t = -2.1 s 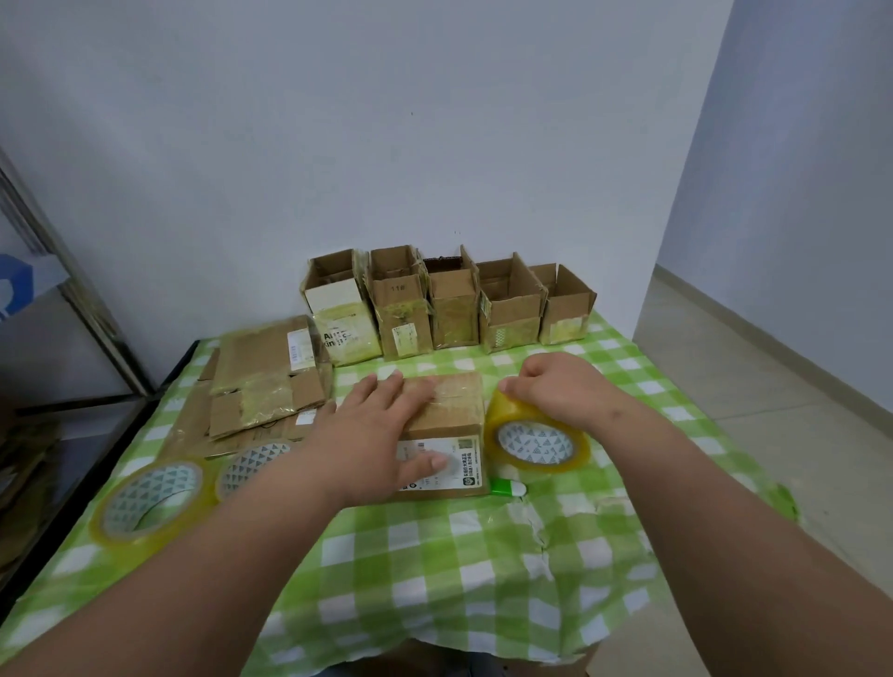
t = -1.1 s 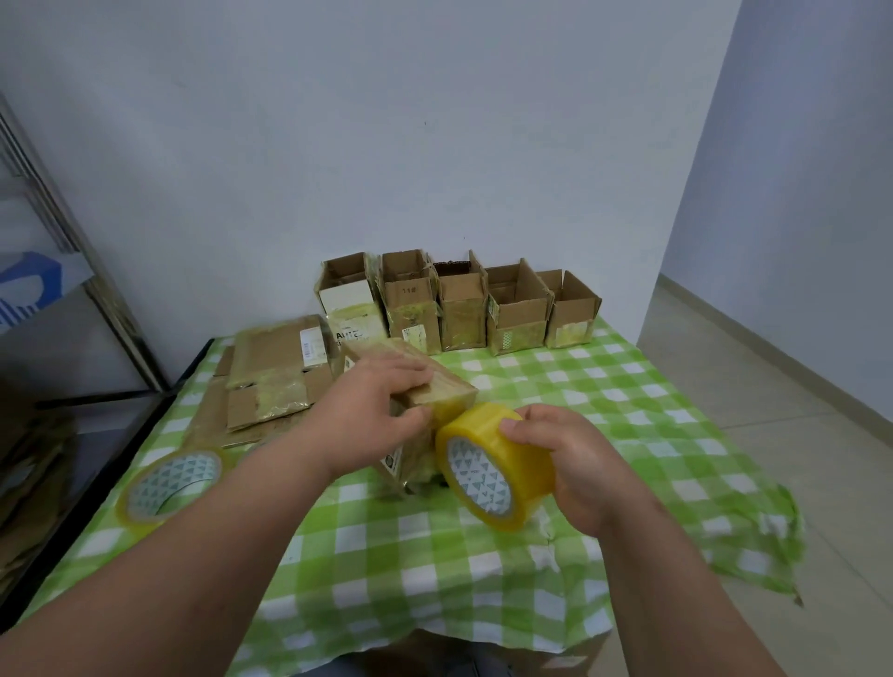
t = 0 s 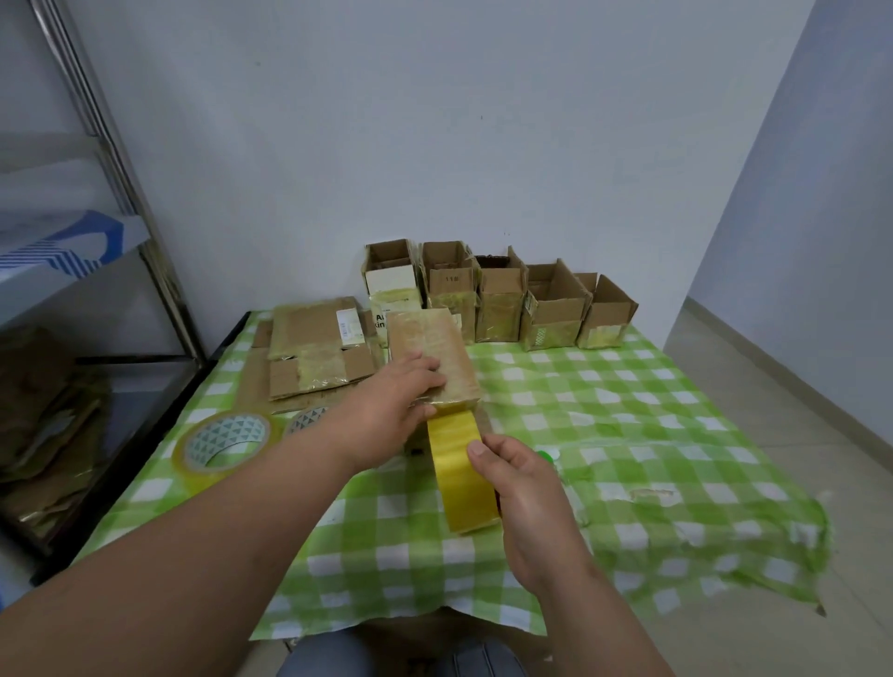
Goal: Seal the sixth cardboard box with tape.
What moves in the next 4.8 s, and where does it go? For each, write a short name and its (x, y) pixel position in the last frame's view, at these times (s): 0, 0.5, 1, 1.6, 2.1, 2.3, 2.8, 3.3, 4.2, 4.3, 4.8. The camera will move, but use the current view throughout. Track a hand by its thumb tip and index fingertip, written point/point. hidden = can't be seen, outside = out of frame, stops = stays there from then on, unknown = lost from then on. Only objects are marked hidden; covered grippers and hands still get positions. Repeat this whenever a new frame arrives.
closed brown cardboard box with shipping label: (433, 374) (428, 357) (429, 361) (422, 359) stops
yellow packing tape roll: (462, 470) (454, 460) (440, 467) (446, 467) stops
green utility knife: (546, 456) (546, 456) (546, 456) (546, 456) (546, 456) (546, 456) (522, 445) (464, 404) (455, 402) (455, 401) (428, 401)
left hand: (432, 402)/(445, 367) (416, 366)/(432, 339) (433, 388)/(427, 338) (413, 387)/(382, 394) (435, 410)/(406, 393) (435, 416)/(411, 407) (436, 420)/(419, 403) (433, 411)/(423, 400) (433, 413)/(423, 420) stops
right hand: (464, 445)/(455, 437) (469, 447)/(452, 448) (441, 446)/(432, 452) (451, 464)/(444, 472) (447, 491)/(438, 476) (501, 483)/(482, 454) (524, 440)/(516, 435) (475, 405)/(456, 383) (462, 399)/(452, 398) (460, 397)/(450, 397) (444, 391)/(435, 395)

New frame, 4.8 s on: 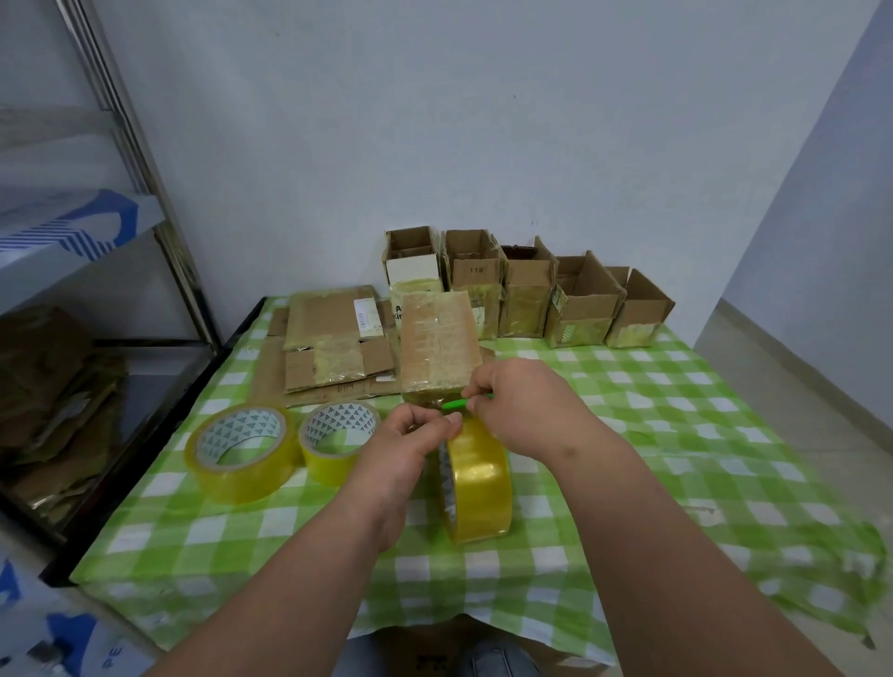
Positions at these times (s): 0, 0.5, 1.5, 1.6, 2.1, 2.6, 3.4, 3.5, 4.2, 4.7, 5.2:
yellow packing tape roll: (476, 479) (475, 478) (476, 480) (477, 479) (475, 476) (474, 485) (456, 472) (458, 468) (481, 513) (481, 505) (509, 474)
green utility knife: (455, 405) (523, 413) (539, 456) stops
left hand: (460, 415)/(448, 425) (459, 417)/(445, 424) (454, 420)/(446, 423) (456, 421)/(447, 424) (458, 414)/(452, 422) (461, 424)/(452, 424) (418, 399)/(423, 413) (420, 396)/(423, 413) (391, 410)/(395, 396) (375, 387)/(371, 392) (341, 373)/(342, 368)
right hand: (471, 394)/(461, 397) (542, 405)/(527, 409) (451, 383)/(460, 336) (457, 386)/(466, 345) (470, 391)/(478, 368) (466, 444)/(472, 483) (439, 471)/(449, 482) (435, 466)/(456, 486) (498, 515)/(474, 477) (496, 487)/(496, 487) (531, 463)/(532, 463)

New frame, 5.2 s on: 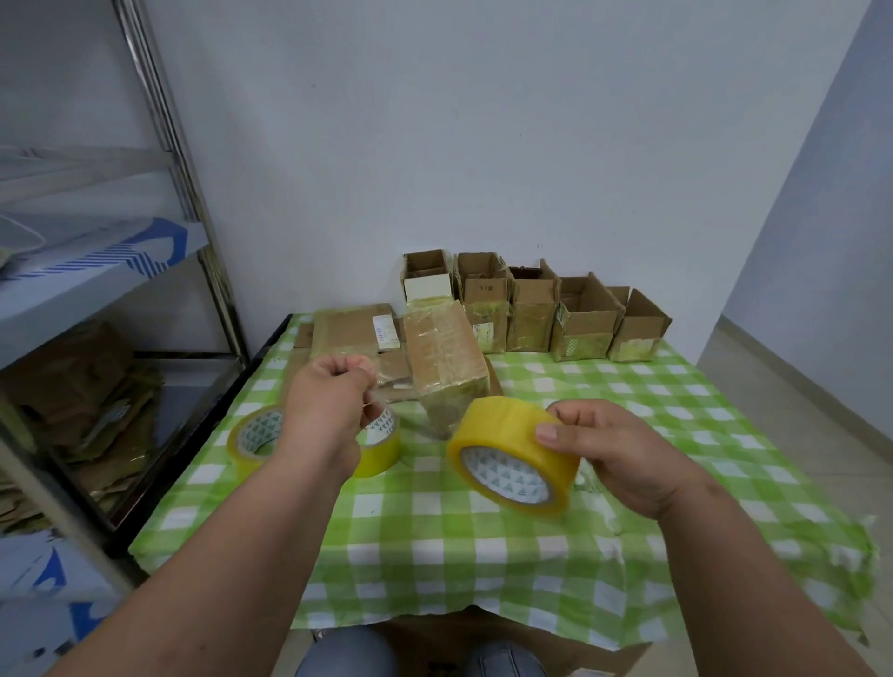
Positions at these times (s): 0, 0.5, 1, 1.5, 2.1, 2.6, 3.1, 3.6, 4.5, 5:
closed brown cardboard box with shipping label: (446, 363) (446, 363) (446, 363) (446, 363) (446, 363) (448, 356) (458, 353) (465, 347) stops
yellow packing tape roll: (513, 455) (576, 401) (580, 368) (579, 380) (539, 409) stops
left hand: (367, 373)/(369, 367) (357, 377)/(352, 370) (372, 384)/(370, 392) (386, 394)/(386, 399) (411, 395)/(411, 403) (405, 394)/(418, 398) (412, 395)/(442, 379) (413, 377)/(427, 361) (446, 365)/(452, 331) (435, 358)/(445, 337)
right hand: (531, 440)/(534, 449) (552, 361)/(579, 378) (540, 326)/(563, 337) (541, 344)/(565, 357) (489, 364)/(529, 383) (487, 363)/(522, 378) (493, 364)/(496, 371) (499, 364)/(495, 374) (492, 359)/(510, 379) (494, 348)/(515, 381)

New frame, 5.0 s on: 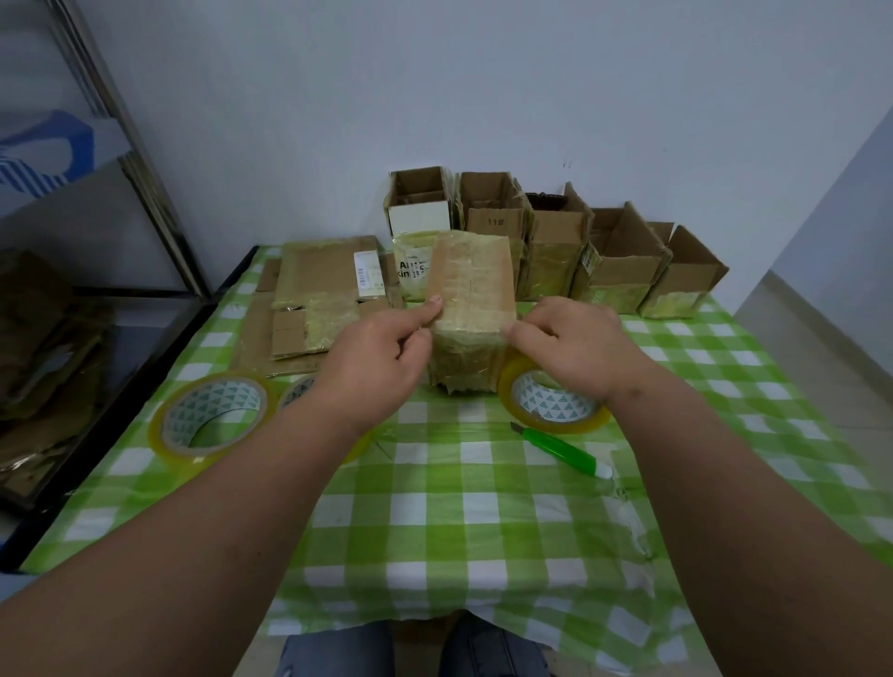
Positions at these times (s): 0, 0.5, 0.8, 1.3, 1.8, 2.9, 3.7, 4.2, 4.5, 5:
closed brown cardboard box with shipping label: (470, 310) (460, 310) (475, 307) (473, 307) (472, 309) (467, 375) (467, 369) (472, 376) (479, 392) (439, 379)
yellow packing tape roll: (555, 392) (544, 394) (554, 395) (552, 395) (551, 396) (506, 461) (464, 481) (463, 499) (463, 499) (463, 483)
green utility knife: (561, 449) (561, 449) (561, 449) (561, 449) (561, 449) (561, 449) (561, 449) (561, 449) (561, 449) (540, 454)
left hand: (424, 323)/(439, 293) (450, 347)/(429, 311) (440, 329)/(444, 287) (437, 336)/(428, 317) (432, 342)/(425, 338) (445, 335)/(415, 289) (441, 374)/(384, 297) (444, 365)/(383, 286) (428, 352)/(389, 375) (434, 404)/(418, 412)
right hand: (504, 311)/(529, 353) (469, 346)/(498, 342) (492, 333)/(513, 337) (489, 332)/(521, 350) (499, 338)/(515, 352) (470, 423)/(473, 355) (469, 455)/(474, 401) (472, 473)/(474, 415) (464, 474)/(479, 417) (557, 474)/(530, 423)

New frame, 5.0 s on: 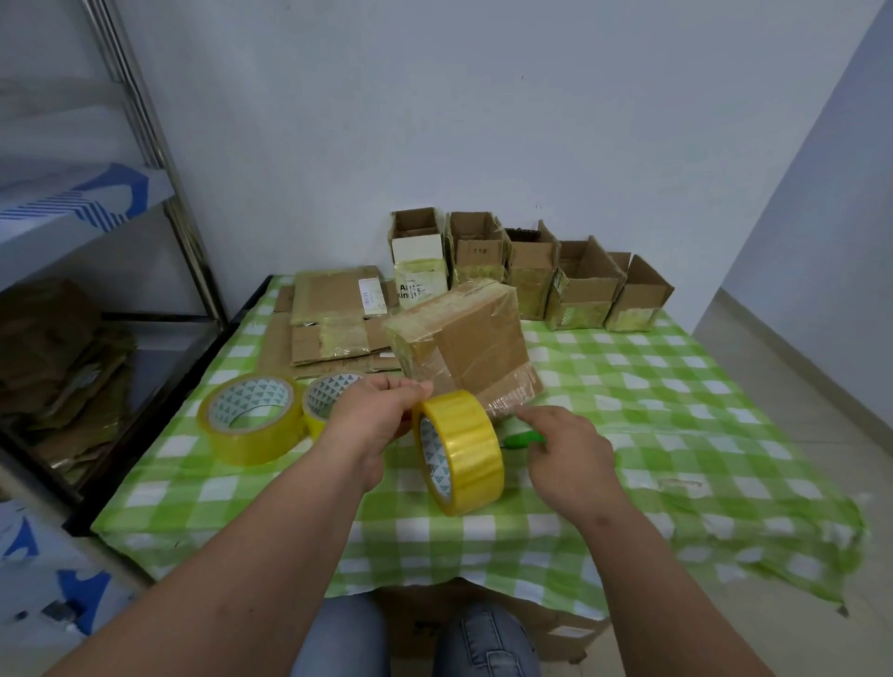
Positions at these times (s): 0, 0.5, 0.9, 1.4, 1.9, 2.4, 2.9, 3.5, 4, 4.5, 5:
closed brown cardboard box with shipping label: (463, 346) (463, 346) (463, 346) (463, 346) (463, 346) (463, 346) (463, 346) (463, 346) (458, 327) stops
green utility knife: (522, 440) (527, 388) (460, 360) (439, 371) (431, 374) (489, 363) (501, 405) hidden hidden hidden hidden
left hand: (433, 390)/(421, 396) (432, 390)/(428, 398) (434, 388)/(424, 399) (432, 384)/(422, 398) (429, 381)/(415, 399) (438, 382)/(416, 400) (440, 388)/(426, 405) (415, 374)/(374, 369) (439, 362)/(433, 322) (445, 356)/(435, 323) (429, 368)/(418, 319)
right hand: (535, 447)/(512, 408) (535, 394)/(526, 392) (471, 355)/(449, 348) (455, 361)/(444, 369) (442, 361)/(433, 367) (507, 354)/(503, 362) (515, 395)/(495, 383) (443, 390)/(450, 391) (449, 386)/(453, 392) (456, 389)/(461, 394) (472, 389)/(482, 389)

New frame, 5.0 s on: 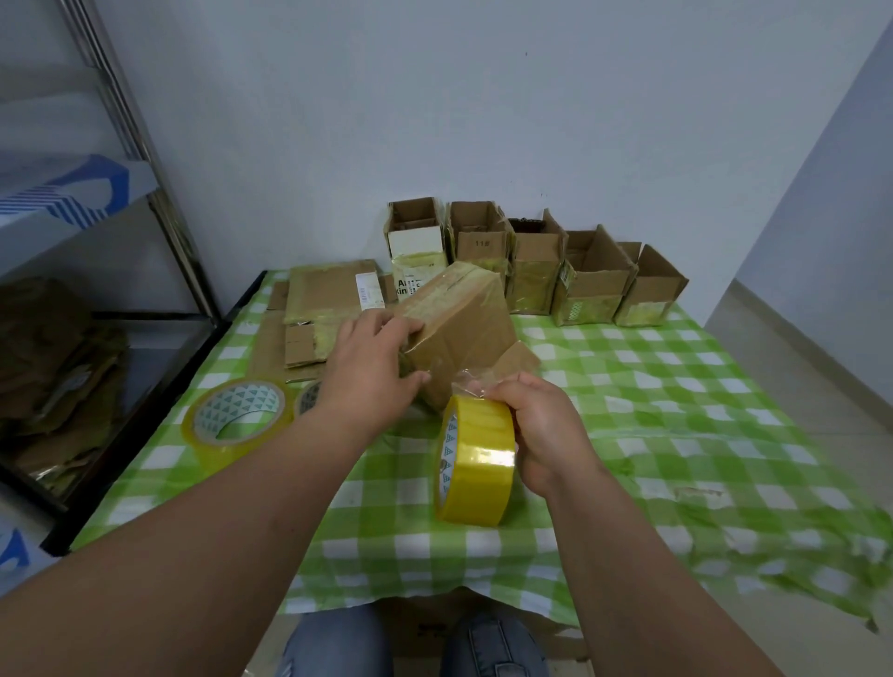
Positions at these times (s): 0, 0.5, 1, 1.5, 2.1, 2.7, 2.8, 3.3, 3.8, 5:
closed brown cardboard box with shipping label: (455, 332) (459, 322) (456, 326) (451, 326) (458, 356) (461, 367) (464, 375) (484, 380) (491, 375) (493, 380)
yellow packing tape roll: (476, 459) (467, 443) (469, 441) (474, 440) (539, 418) (538, 447) (543, 464) (570, 432) (574, 441) (556, 466)
left hand: (428, 371)/(416, 319) (449, 370)/(433, 327) (424, 364)/(438, 321) (435, 362)/(433, 318) (392, 349)/(407, 311) (376, 332)/(421, 311) (402, 324)/(428, 315) (460, 345)/(449, 332) (519, 371)/(463, 326) (498, 391)/(488, 353)
right hand: (474, 395)/(485, 396) (484, 385)/(490, 383) (477, 380)/(483, 377) (486, 383)/(492, 379) (554, 355)/(564, 358) (546, 372)/(559, 382) (541, 385)/(556, 395) (571, 353)/(586, 363) (563, 366)/(577, 373) (552, 392)/(564, 397)

